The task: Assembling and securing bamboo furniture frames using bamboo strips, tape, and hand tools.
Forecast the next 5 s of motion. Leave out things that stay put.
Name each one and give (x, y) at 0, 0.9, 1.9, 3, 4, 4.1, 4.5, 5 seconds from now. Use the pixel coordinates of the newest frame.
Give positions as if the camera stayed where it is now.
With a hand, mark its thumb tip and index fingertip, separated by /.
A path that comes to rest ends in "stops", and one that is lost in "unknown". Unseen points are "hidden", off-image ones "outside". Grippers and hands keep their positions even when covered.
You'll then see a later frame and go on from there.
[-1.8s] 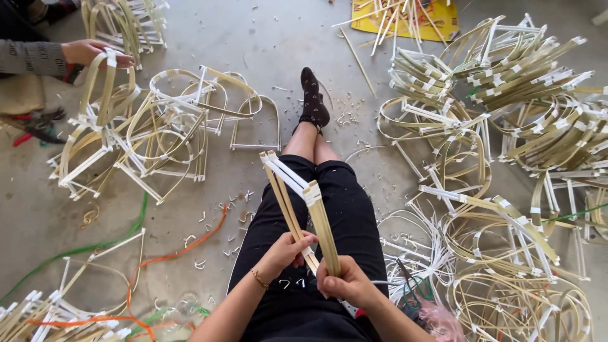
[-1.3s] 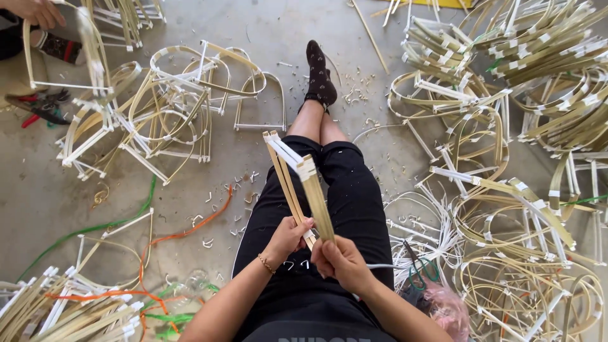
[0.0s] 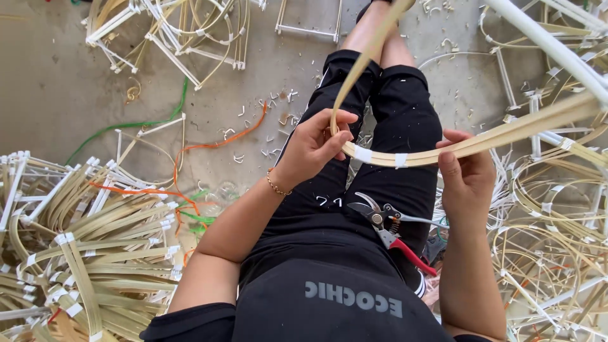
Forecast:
U-shaped bamboo frame with white crossbar: (456, 105) (325, 160) (384, 108) (350, 65) (351, 18) (362, 4) (424, 47) (414, 57)
red-handled pruning shears: (391, 231) (391, 231) (391, 231) (386, 200) (492, 201) (509, 206) (475, 193) (434, 161)
left hand: (346, 136)/(354, 120) (334, 121)/(346, 126) (338, 132)/(346, 135) (332, 115)/(344, 119) (341, 84)/(360, 85) (348, 82)/(366, 81) (372, 83)/(388, 86) (364, 90)/(379, 94)
right hand: (445, 151)/(450, 134) (394, 190)/(413, 178) (421, 181)/(408, 166) (384, 223)/(412, 177) (484, 205)/(447, 193) (507, 203)/(473, 191) (464, 204)/(448, 168) (428, 172)/(405, 147)

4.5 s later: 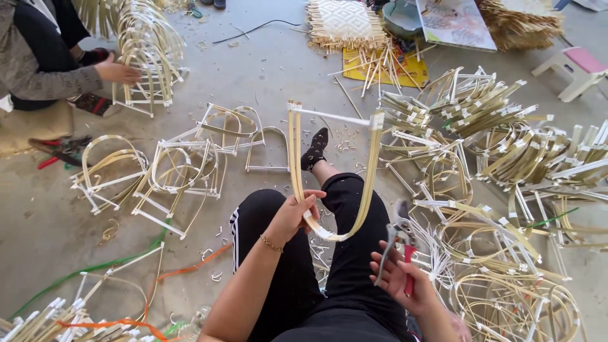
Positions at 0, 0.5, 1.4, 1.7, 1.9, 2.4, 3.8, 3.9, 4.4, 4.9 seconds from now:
U-shaped bamboo frame with white crossbar: (334, 171) (332, 178) (263, 169) (240, 192) (318, 218) (350, 278) (296, 263) (290, 264) (286, 282) (293, 280)
red-handled pruning shears: (401, 245) (369, 235) (362, 223) (358, 224) (360, 222) (401, 184) (369, 261) stops
left hand: (312, 195)/(323, 196) (308, 202)/(319, 203) (267, 208)/(281, 207) (260, 220)/(272, 217) (287, 236)/(302, 234) (323, 266)/(331, 274) (342, 257)/(345, 240) (342, 266)/(345, 253) (353, 291)/(342, 285) (348, 301)/(340, 298)
right hand: (403, 262)/(383, 243) (371, 250)/(350, 239) (367, 241)/(345, 234) (362, 238)/(343, 231) (358, 238)/(342, 229) (392, 218)/(380, 200) (360, 253)/(365, 268) (358, 251)/(356, 266) (365, 290)/(373, 308) (363, 307)/(357, 313)

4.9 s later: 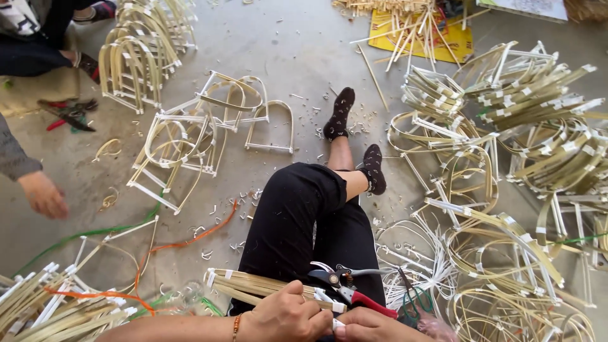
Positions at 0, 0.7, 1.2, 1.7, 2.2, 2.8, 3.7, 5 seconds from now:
U-shaped bamboo frame with white crossbar: (271, 288) (272, 290) (275, 294) (273, 291) (279, 276) (278, 276) (291, 303) (274, 301)
red-handled pruning shears: (350, 285) (350, 285) (350, 285) (350, 285) (350, 285) (350, 285) (350, 285) (355, 306)
left hand: (323, 324)/(316, 319) (322, 322)/(319, 319) (328, 337)/(319, 325) (322, 327)/(315, 321) (326, 306)/(339, 287) (318, 267)/(336, 244) (323, 244)/(333, 244) (310, 238)/(320, 249)
right hand: (343, 328)/(337, 331) (339, 324)/outside (342, 334)/outside (333, 331)/outside (344, 297)/(344, 314) (346, 284)/(333, 275) (328, 241)/(333, 219) (370, 329)/(366, 291)

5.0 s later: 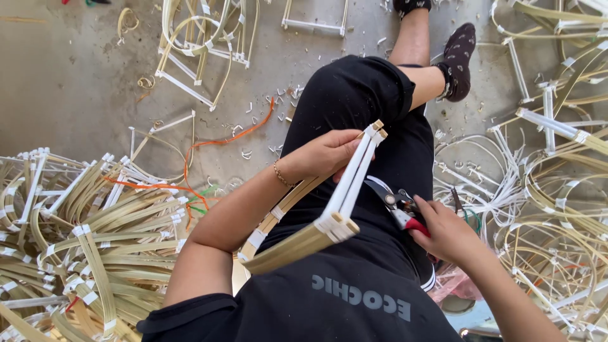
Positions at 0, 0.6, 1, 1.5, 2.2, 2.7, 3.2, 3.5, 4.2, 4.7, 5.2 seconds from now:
U-shaped bamboo frame with white crossbar: (313, 204) (322, 230) (328, 242) (330, 236) (320, 233) (321, 226) (328, 223) (330, 222) (339, 185) (336, 204) (350, 223)
red-handled pruning shears: (401, 211) (420, 209) (419, 208) (415, 213) (403, 213) (402, 212) (404, 210) (408, 195) (454, 143) (435, 196) (425, 217)
left hand: (364, 140)/(375, 152) (380, 163)/(393, 159) (386, 177)/(399, 177) (386, 186)/(398, 187) (379, 189)/(390, 190) (379, 184)/(388, 188) (382, 182)/(391, 186) (385, 181)/(396, 185) (388, 166)/(398, 163) (384, 155)/(387, 167) (395, 169)/(389, 184)
right hand: (412, 234)/(416, 196) (410, 256)/(413, 201) (408, 253)/(413, 193) (407, 245)/(410, 213) (395, 244)/(395, 223) (391, 240)/(397, 217) (396, 234)/(398, 221) (398, 216)/(400, 212) (410, 178)/(414, 154) (421, 230)/(432, 196) (409, 191)/(433, 159)

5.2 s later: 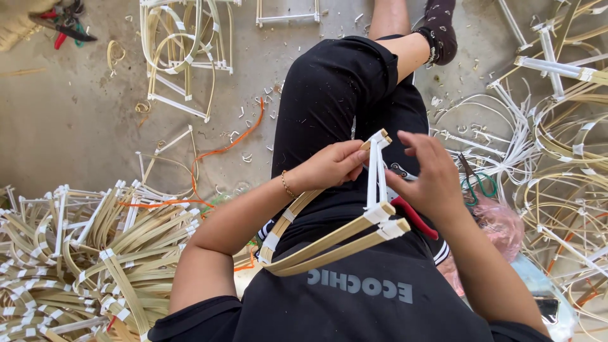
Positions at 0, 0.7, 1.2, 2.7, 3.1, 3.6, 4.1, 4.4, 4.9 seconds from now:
U-shaped bamboo frame with white crossbar: (333, 214) (315, 214) (320, 227) (353, 83) (409, 71) (493, 130) (250, 23) outside outside
red-handled pruning shears: (404, 195) (400, 187) (413, 192) (455, 154) hidden hidden hidden hidden hidden
U-shaped bamboo frame with white crossbar: (570, 87) (570, 87) (570, 87) (570, 87) (570, 87) (570, 87) (570, 87) (570, 87) outside
left hand: (367, 152)/(365, 167) (359, 147)/(362, 162) (368, 155)/(366, 177) (307, 38)/(323, 31) (312, 18)/(320, 22) (372, 146)/(390, 112) (234, 32)/(231, 35) (295, 70)/(275, 39) (306, 67)/(291, 36)
right hand: (383, 172)/(401, 134) (411, 217)/(429, 169) (410, 239)/(399, 195) (444, 178)/(464, 160) (421, 170)/(439, 122) (454, 139)/(444, 128) (453, 157)/(453, 133) (431, 150)/(432, 140) (560, 94)/outside

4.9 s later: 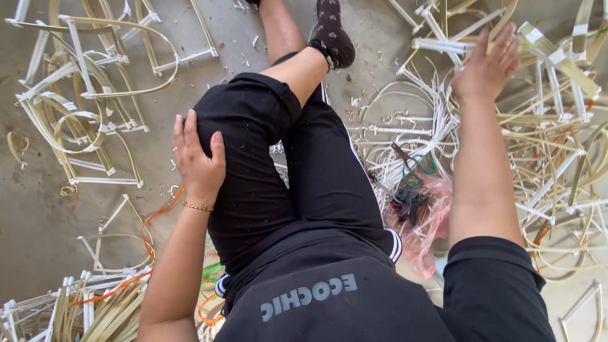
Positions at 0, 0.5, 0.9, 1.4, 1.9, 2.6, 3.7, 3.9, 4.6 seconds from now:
red-handled pruning shears: hidden hidden hidden hidden hidden hidden (330, 203) (326, 201) (321, 190)
U-shaped bamboo frame with white crossbar: (513, 57) (454, 41) (164, 261) outside (189, 211) (227, 221) outside outside (73, 317)
left hand: (217, 134)/(190, 112) (237, 137)/(206, 113) (214, 141)/(198, 115) (211, 158)/(216, 138) (225, 148)/(231, 137) (255, 163)/(271, 169) (275, 191)/(282, 210) (277, 192)/(286, 209) (286, 182)/(290, 197)
right hand: (458, 70)/(484, 34) (584, 15)/(554, 34) (347, 154)/(333, 126) (294, 247)/(299, 229) (380, 163)/(389, 150) (374, 185)/(386, 179) (347, 242)/(326, 192) (341, 241)/(321, 190) (331, 211)/(325, 188)

